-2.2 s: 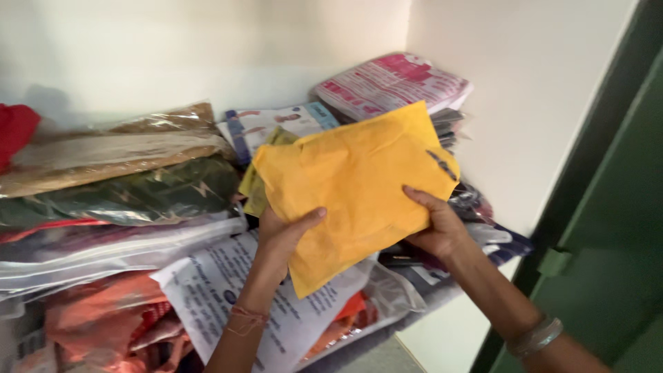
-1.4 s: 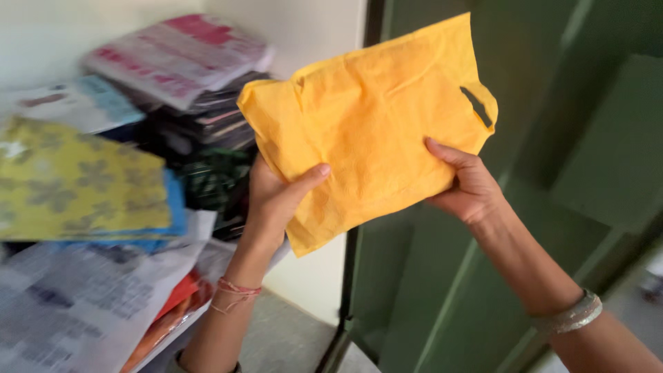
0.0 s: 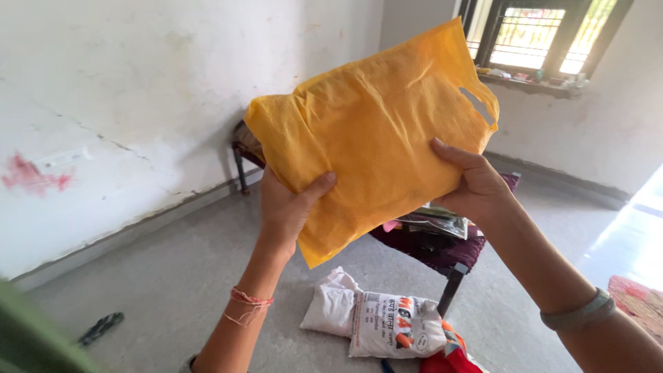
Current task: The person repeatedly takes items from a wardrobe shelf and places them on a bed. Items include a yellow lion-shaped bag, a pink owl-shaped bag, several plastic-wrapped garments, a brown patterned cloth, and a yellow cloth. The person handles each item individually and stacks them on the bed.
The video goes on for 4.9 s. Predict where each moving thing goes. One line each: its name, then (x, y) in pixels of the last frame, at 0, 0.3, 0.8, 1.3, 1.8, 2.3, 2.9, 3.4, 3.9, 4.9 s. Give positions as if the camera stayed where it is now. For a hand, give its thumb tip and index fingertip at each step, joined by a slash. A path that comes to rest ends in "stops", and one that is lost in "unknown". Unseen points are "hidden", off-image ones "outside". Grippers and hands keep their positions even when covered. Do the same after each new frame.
plain yellow cloth bag: (373, 140) (386, 127) (386, 103) (403, 142) (395, 176) (394, 184) (409, 183) stops
left hand: (334, 173)/(309, 146) (352, 145)/(332, 127) (360, 124)/(345, 119) (384, 156)/(374, 156) (391, 195)/(378, 193) (384, 209)/(377, 203) (332, 129)/(329, 123) (222, 108)/(209, 89) (31, 183)/outside unknown
right hand: (439, 143)/(428, 132) (447, 130)/(440, 122) (406, 124)/(403, 119) (415, 158)/(417, 159) (405, 184)/(417, 183) (394, 207)/(399, 196) (335, 131)/(333, 122) (231, 102)/(216, 84) (57, 130)/outside unknown

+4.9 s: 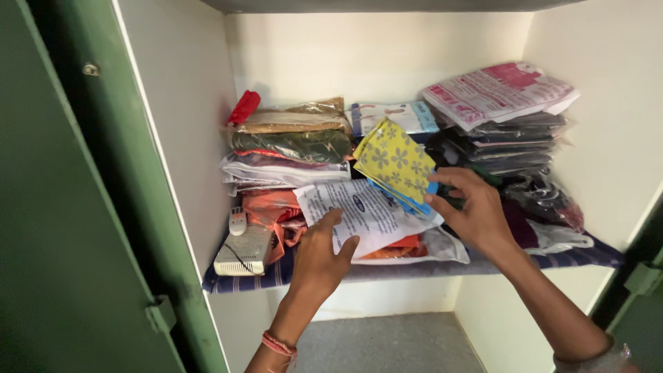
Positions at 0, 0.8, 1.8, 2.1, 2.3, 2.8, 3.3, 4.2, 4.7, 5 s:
folded yellow floral and blue bags: (396, 164) (396, 164) (380, 119) (397, 121) (429, 128) (569, 207) outside hidden hidden hidden
left hand: (354, 239)/(337, 210) (344, 187)/(334, 178) (355, 128)/(358, 126) (367, 134)/(369, 130) (387, 146)/(392, 141) (487, 216)/(498, 207) outside unknown
right hand: (426, 196)/(431, 173) (373, 183)/(380, 168) (398, 162)/(403, 165) (423, 151)/(426, 151) (459, 165)/(469, 157) (625, 288)/(649, 278) unknown

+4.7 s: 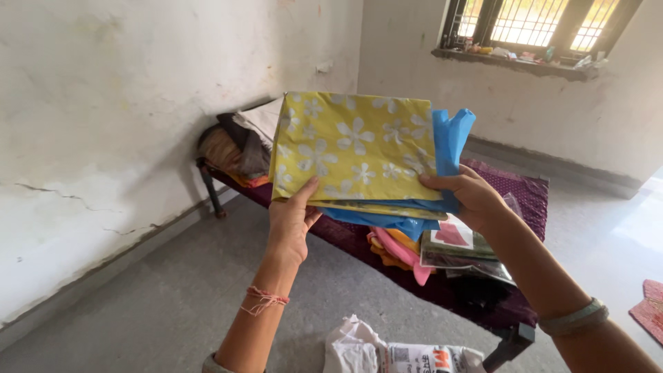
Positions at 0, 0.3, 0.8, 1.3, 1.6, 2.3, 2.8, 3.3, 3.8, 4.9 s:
folded yellow floral and blue bags: (360, 152) (383, 139) (393, 164) (400, 203) (397, 203) (407, 204) stops
left hand: (315, 183)/(312, 180) (351, 156)/(351, 160) (367, 169)/(366, 176) (364, 191)/(361, 197) (359, 197)/(356, 200) (305, 125)/(300, 120) outside unknown
right hand: (426, 180)/(419, 176) (431, 162)/(427, 158) (414, 185)/(415, 187) (407, 216)/(407, 217) (406, 216)/(406, 218) (312, 124)/(310, 122) outside unknown

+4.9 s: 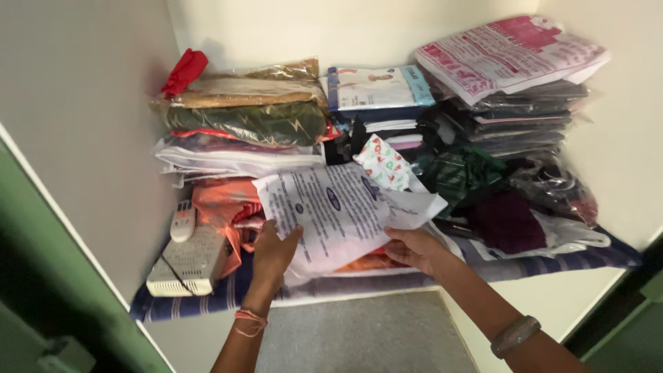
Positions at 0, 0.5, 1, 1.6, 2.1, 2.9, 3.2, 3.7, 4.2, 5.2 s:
white bag with blue printed text: (337, 216) (326, 210) (361, 196) outside hidden hidden hidden hidden hidden hidden
left hand: (300, 226)/(278, 219) (300, 218)/(294, 214) (308, 208)/(311, 209) (562, 307)/(543, 287) outside unknown
right hand: (387, 228)/(388, 235) (361, 201)/(362, 202) (393, 196)/(396, 181) outside unknown

